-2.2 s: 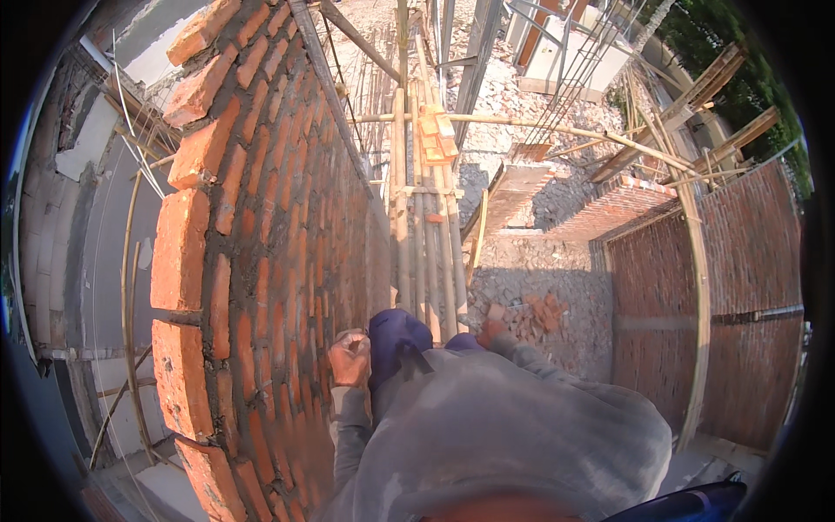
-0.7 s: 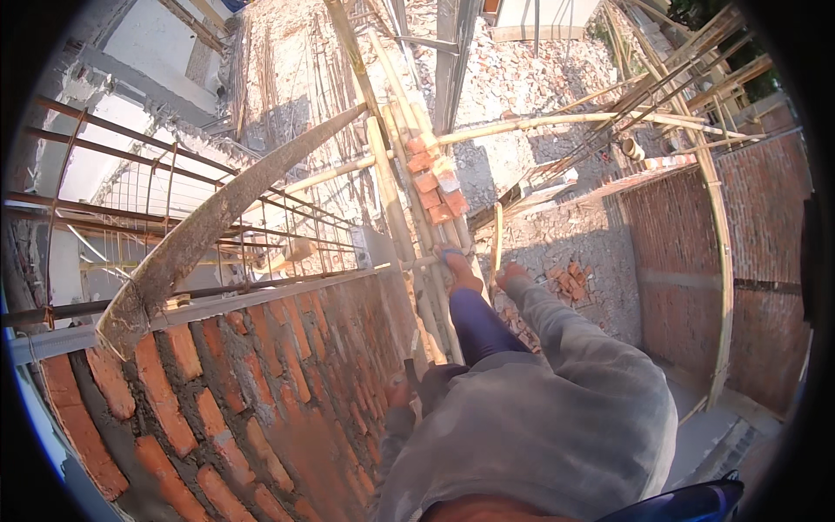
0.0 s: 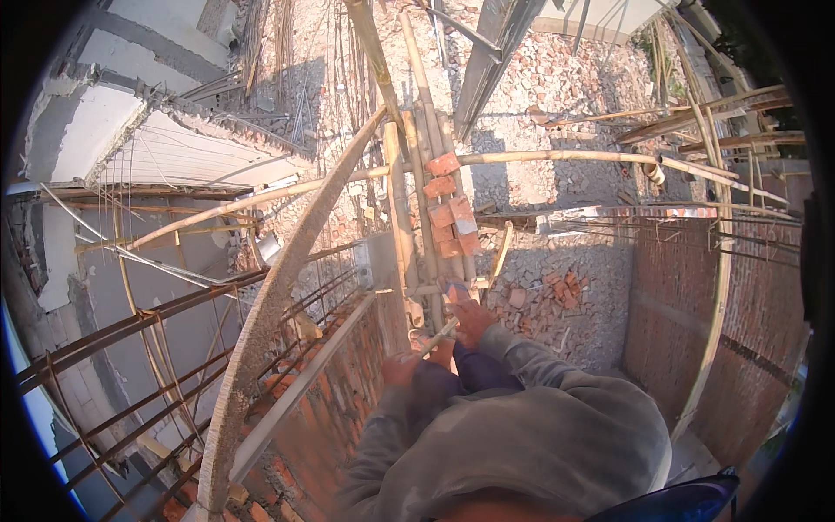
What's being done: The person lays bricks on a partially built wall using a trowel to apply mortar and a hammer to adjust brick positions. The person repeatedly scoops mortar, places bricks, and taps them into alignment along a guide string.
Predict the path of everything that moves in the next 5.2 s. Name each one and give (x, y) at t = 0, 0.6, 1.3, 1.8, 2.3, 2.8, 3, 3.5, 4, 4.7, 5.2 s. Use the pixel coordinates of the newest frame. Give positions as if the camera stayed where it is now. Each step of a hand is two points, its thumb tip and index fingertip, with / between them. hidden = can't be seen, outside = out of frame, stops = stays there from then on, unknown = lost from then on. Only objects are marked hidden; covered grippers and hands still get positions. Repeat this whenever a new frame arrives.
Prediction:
hammer with wooden handle: (434, 341) (393, 351) (443, 412) (432, 417) (420, 421) (407, 426) (393, 414) (383, 412) (367, 410) (363, 379) (372, 401)
left hand: (418, 356)/(415, 353) (400, 366)/(391, 369) (451, 420)/(466, 415) (497, 388)/(512, 382) (478, 434)/(493, 430) (414, 439)/(426, 430) (392, 432)/(403, 423) outside unknown
right hand: (455, 331)/(452, 299) (341, 431)/(335, 429) (359, 400)/(348, 394) (378, 394)/(371, 388) (378, 376)/(370, 370) (396, 416)/(384, 419) (396, 412)/(385, 416) (387, 400)/(377, 393) (369, 400)/(359, 393) (363, 370)/(356, 360) (369, 397)/(359, 389)

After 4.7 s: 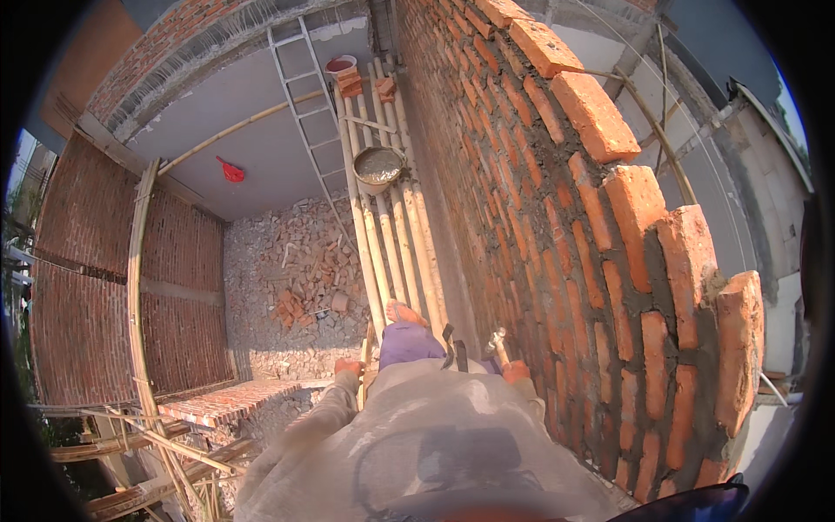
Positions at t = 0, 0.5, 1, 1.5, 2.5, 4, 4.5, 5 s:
hammer with wooden handle: (500, 348) (491, 311) (482, 299) (466, 243) (456, 211) (422, 66) outside outside
left hand: (362, 362)/(360, 362) (338, 344)/(341, 342) (307, 298)/(308, 297) (330, 136)/(331, 133) (319, 145)/(320, 143) outside outside outside
right hand: (500, 365)/(506, 370) (494, 323)/(504, 325) (481, 299)/(491, 304) (465, 242)/(474, 246) (456, 214)/(464, 220) (420, 69)/(427, 73) outside outside

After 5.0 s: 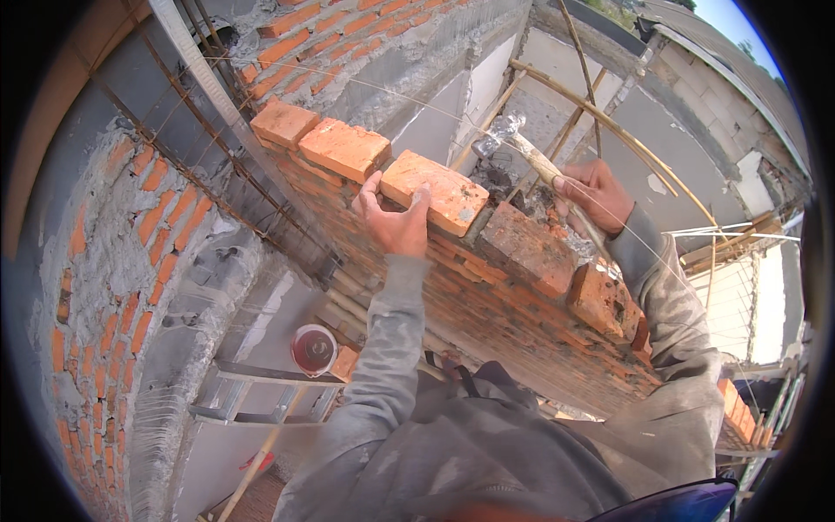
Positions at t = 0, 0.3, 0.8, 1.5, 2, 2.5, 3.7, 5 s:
hammer with wooden handle: (528, 151) (473, 141) (450, 135) (333, 118) (311, 100) (277, 103) (284, 108) (433, 348)
left hand: (423, 187)/(380, 172) (420, 189)/(375, 176) (404, 190)/(362, 182) (323, 150)/(307, 143) (281, 136)/(254, 150) (284, 125)/(271, 116) (279, 128)/(270, 133) (410, 376)/(397, 377)
right hand: (552, 182)/(554, 204) (486, 151)/(487, 164) (473, 154)/(472, 160) (384, 131)/(368, 117) (364, 116)/(337, 93) (315, 117)/(295, 97) (333, 112)/(301, 95) (442, 354)/(452, 351)

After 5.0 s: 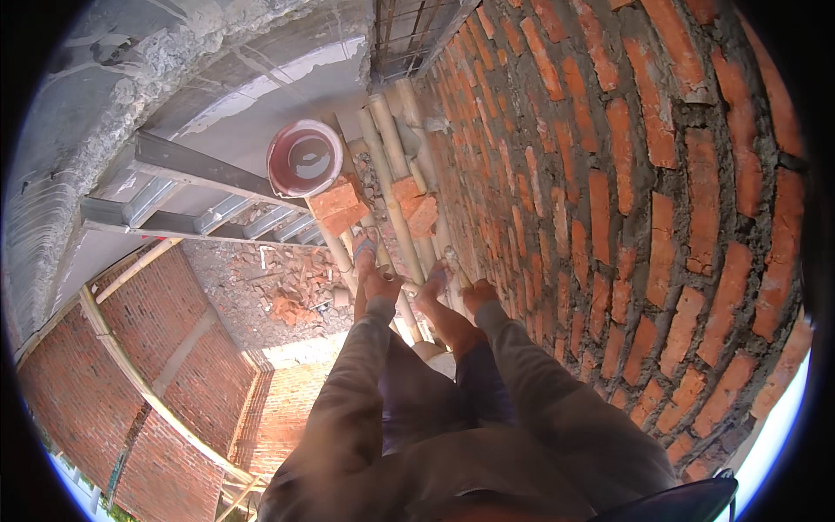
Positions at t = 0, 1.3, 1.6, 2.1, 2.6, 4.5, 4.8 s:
hammer with wooden handle: (457, 270) (546, 256) (658, 351) (720, 401) (700, 360) (404, 180) (394, 164)
red clay brick: (419, 213) (368, 160) (439, 201) (463, 192) (470, 210) (390, 275) (388, 251)
left hand: (404, 280)/(386, 265) (289, 197)/(337, 105) (332, 256)/(456, 114) (387, 209)/(537, 139) (420, 238)/(522, 149) (373, 265)/(388, 251) (366, 248)/(378, 232)
right hand: (464, 288)/(473, 291) (543, 317)/(544, 315) (625, 452)/(643, 430) (640, 495)/(662, 475) (632, 456)/(663, 433) (404, 200)/(412, 192) (397, 187)/(404, 178)

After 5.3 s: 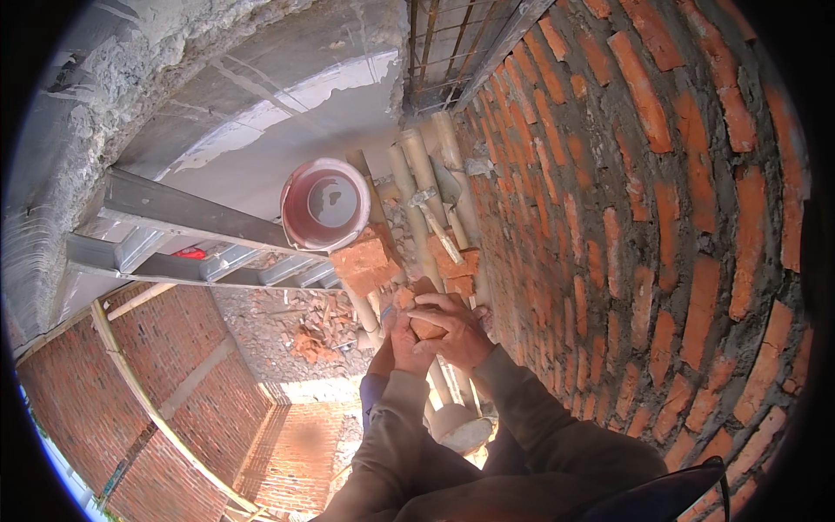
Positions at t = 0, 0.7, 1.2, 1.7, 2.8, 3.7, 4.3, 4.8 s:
red clay brick: (425, 311) (495, 269) (478, 259) (465, 210) (426, 198) (426, 278) (426, 273) (438, 309)
small broken brick chunk: (403, 299) (417, 168) (410, 170) (414, 177) stops
flat broken brick fragment: hidden hidden hidden hidden hidden hidden (456, 167) (408, 155)
left hand: (414, 310)/(420, 296) (423, 177)/(415, 158) (406, 168)/(399, 152) (412, 199)/(381, 175) (413, 188)/(406, 173) (433, 257)/(428, 250) (428, 258)/(429, 248) (462, 318)/(447, 290)
right hand: (421, 346)/(409, 308) (510, 265)/(495, 252) (491, 259)/(486, 242) (466, 209)/(468, 199) (429, 209)/(432, 186) (441, 281)/(437, 268) (455, 189)/(452, 184) (418, 168)/(421, 150)

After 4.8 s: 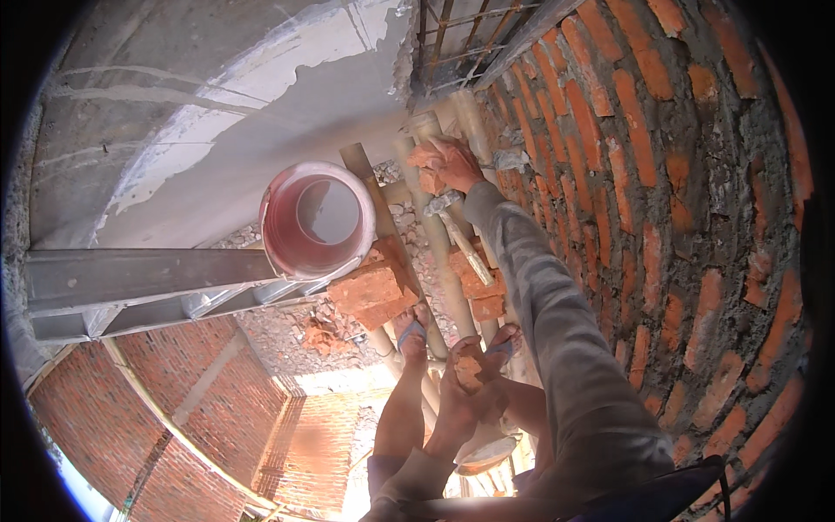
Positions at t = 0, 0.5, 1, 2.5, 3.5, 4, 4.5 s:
steel masonry trowel: (477, 186) (477, 186) (477, 186) (477, 186) (477, 186) (477, 186) (528, 188)
red clay brick: (470, 369) (449, 361) outside hidden hidden (426, 405) (396, 408)
left hand: (501, 383)/(482, 343) (466, 367)/(463, 350) unknown
right hand: (435, 162)/(437, 140) (483, 364)/(476, 330) unknown

